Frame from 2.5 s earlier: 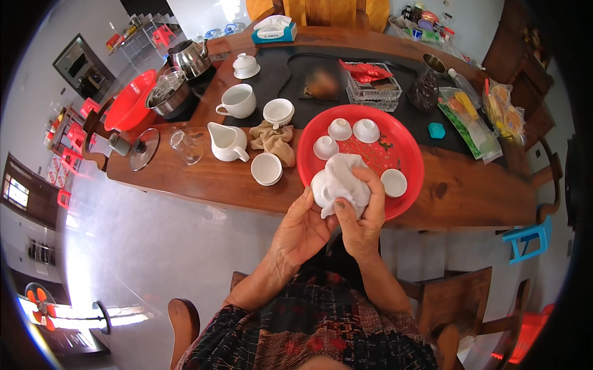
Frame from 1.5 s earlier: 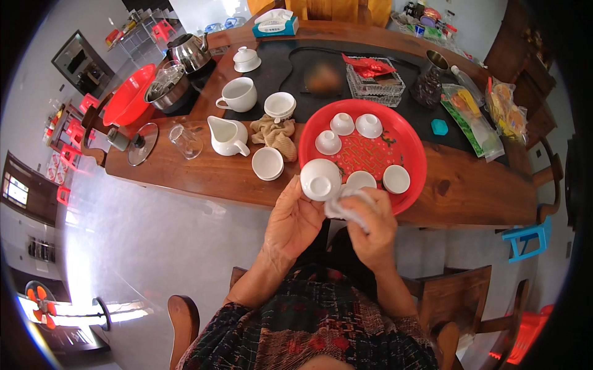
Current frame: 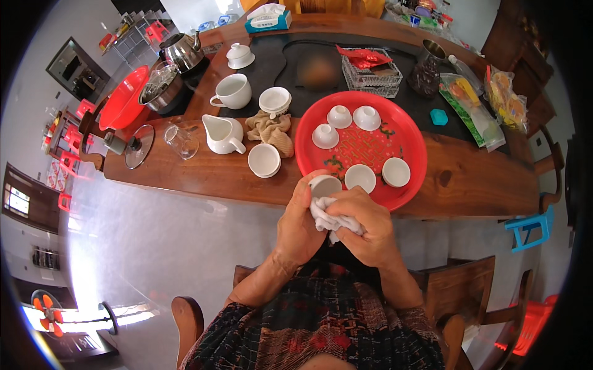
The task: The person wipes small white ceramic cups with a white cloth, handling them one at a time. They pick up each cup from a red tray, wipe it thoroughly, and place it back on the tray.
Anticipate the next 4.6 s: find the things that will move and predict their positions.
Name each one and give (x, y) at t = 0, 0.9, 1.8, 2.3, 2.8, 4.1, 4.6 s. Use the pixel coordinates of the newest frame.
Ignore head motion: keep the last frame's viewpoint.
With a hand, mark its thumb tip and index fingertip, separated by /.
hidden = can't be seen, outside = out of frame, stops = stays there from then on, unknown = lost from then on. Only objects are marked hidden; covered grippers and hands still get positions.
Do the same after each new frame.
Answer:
white cloth: (334, 217) (332, 202) (389, 220) (387, 218) (373, 222) (368, 228) (348, 201)
white cup with black lettering: (325, 189) (324, 185) (325, 130) stops
left hand: (305, 186)/(324, 170) (311, 191)/(328, 167) (331, 142)/(327, 108) (329, 148)/(322, 108) (273, 175)/(249, 147) (248, 162)/(269, 126) (277, 190)/(259, 153)
right hand: (334, 227)/(332, 209) (332, 214)/(334, 192) (388, 229)/(395, 209) (388, 225)/(394, 206) (375, 229)/(377, 211) (368, 234)/(372, 215) (350, 206)/(350, 182)

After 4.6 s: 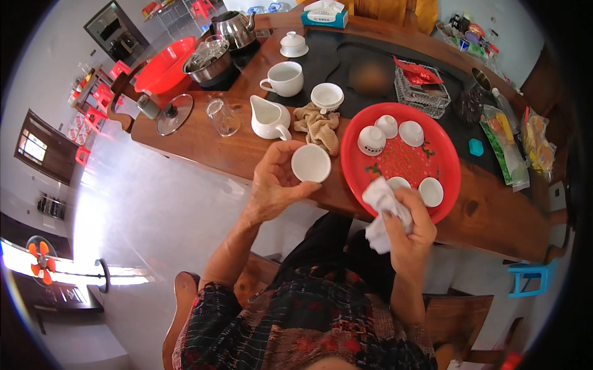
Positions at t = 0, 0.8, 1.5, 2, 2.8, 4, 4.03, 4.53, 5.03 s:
white cloth: (385, 211) (342, 198) (329, 194) (319, 168) (312, 196) (330, 183) (326, 187) (361, 192) (389, 173)
small white ceramic cup: (310, 164) (330, 189) (315, 185) hidden hidden hidden hidden (350, 213) (350, 199)
left hand: (318, 186)/(307, 146) (335, 203)/(341, 171) (326, 210)/(316, 163) (335, 212)/(324, 167) (311, 166)/(332, 159) (331, 177)/(340, 164) (333, 179)/(340, 165) (357, 197)/(362, 182) (364, 202)/(370, 193)
right hand: (386, 216)/(392, 193) (337, 202)/(330, 184) (326, 211)/(320, 190) (324, 180)/(324, 152) (322, 218)/(317, 201) (336, 209)/(339, 188) (333, 212)/(337, 192) (350, 209)/(368, 179) (390, 160)/(395, 143)

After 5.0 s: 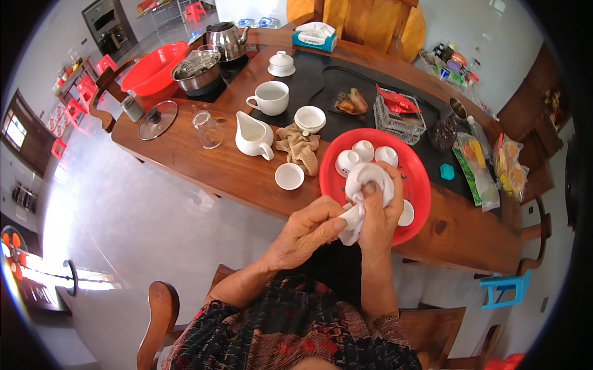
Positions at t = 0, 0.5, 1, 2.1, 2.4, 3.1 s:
white cloth: (365, 194) (318, 195) (349, 205) (327, 208) (332, 232) (400, 247)
small white ceramic cup: (327, 216) (327, 202) (328, 187) (312, 199) (311, 203) (347, 188)
left hand: (341, 220)/(347, 212) (313, 196)/(330, 184) (301, 190)/(324, 183) (308, 197)/(324, 188) (316, 209)/(319, 188) (348, 199)/(349, 175)
right hand: (367, 182)/(372, 167) (318, 207)/(330, 196) (354, 194)/(348, 176) (323, 219)/(325, 194) (323, 238)/(320, 217) (400, 250)/(399, 233)

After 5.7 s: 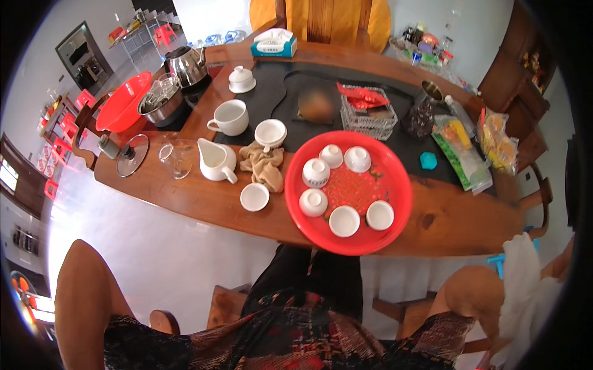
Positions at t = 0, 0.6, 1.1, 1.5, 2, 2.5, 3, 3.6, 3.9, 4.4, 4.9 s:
white cloth: (524, 287) (520, 281) (474, 283) (402, 255) (371, 253) (320, 237) (313, 242) (339, 235) (335, 244) (359, 251) (359, 249)
small white ceramic cup: (254, 197) (254, 197) (254, 197) (254, 197) (258, 197) (291, 236) (311, 209) (320, 228) (303, 227) (192, 143) (201, 140)

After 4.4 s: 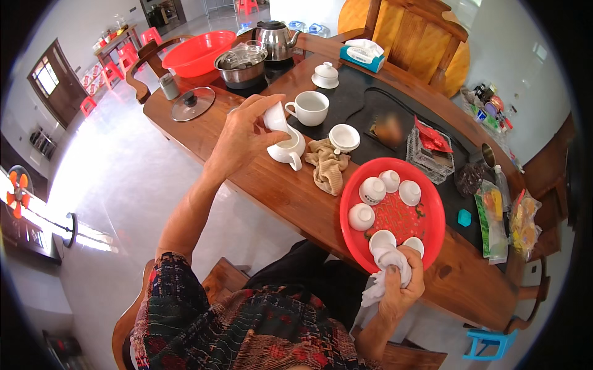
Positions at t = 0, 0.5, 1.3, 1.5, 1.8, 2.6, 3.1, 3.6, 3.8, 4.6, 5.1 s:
white cloth: (387, 275) (386, 273) (352, 241) (359, 236) (354, 260) (369, 235) (372, 240) (383, 234) (388, 244) (380, 240) (379, 264)
small white ceramic cup: (275, 117) (283, 118) (341, 235) (344, 230) (343, 228) (355, 246) (356, 252) (367, 244) (366, 246) (363, 238) (357, 237)
left hand: (281, 136)/(283, 99) (288, 138)/(296, 105) (340, 223)/(351, 219) (348, 229)/(351, 218) (344, 232)/(349, 219) (356, 234)/(360, 218) (362, 240)/(367, 221) (358, 247)/(368, 242) (349, 233)/(363, 238) (347, 224)/(362, 227) (343, 234)/(359, 212)
right hand: (389, 266)/(398, 254) (389, 262)/(397, 250) (344, 245)/(350, 228) (349, 236)/(355, 222) (354, 252)/(359, 239) (376, 228)/(372, 212) (382, 242)/(382, 217) (387, 236)/(393, 223) (411, 234)/(405, 221) (381, 242)/(389, 222) (387, 261)/(387, 238)

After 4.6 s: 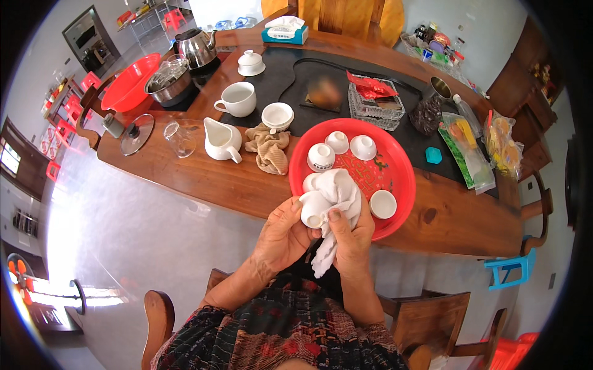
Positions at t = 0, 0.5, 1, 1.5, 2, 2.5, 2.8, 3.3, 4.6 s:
white cloth: (338, 205) (343, 230) (316, 216) (336, 239) (323, 247) (373, 247) (378, 245) (390, 250) (387, 257)
small white ceramic cup: (314, 209) (308, 209) (298, 209) (310, 221) (289, 194) (314, 180) (314, 180) (352, 164) (348, 163)
left hand: (296, 200)/(314, 197) (295, 210)/(307, 184) (301, 215)/(306, 189) (320, 238)/(319, 201) (306, 209)/(291, 177) (320, 194)/(320, 163) (321, 194)/(321, 166) (349, 175)/(360, 154) (340, 222)/(349, 190)
right hand: (338, 206)/(344, 184) (350, 224)/(343, 201) (314, 223)/(316, 196) (323, 232)/(339, 200) (326, 247)/(328, 232) (374, 240)/(383, 229) (381, 239)/(389, 228) (394, 243)/(400, 233) (392, 248)/(398, 239)

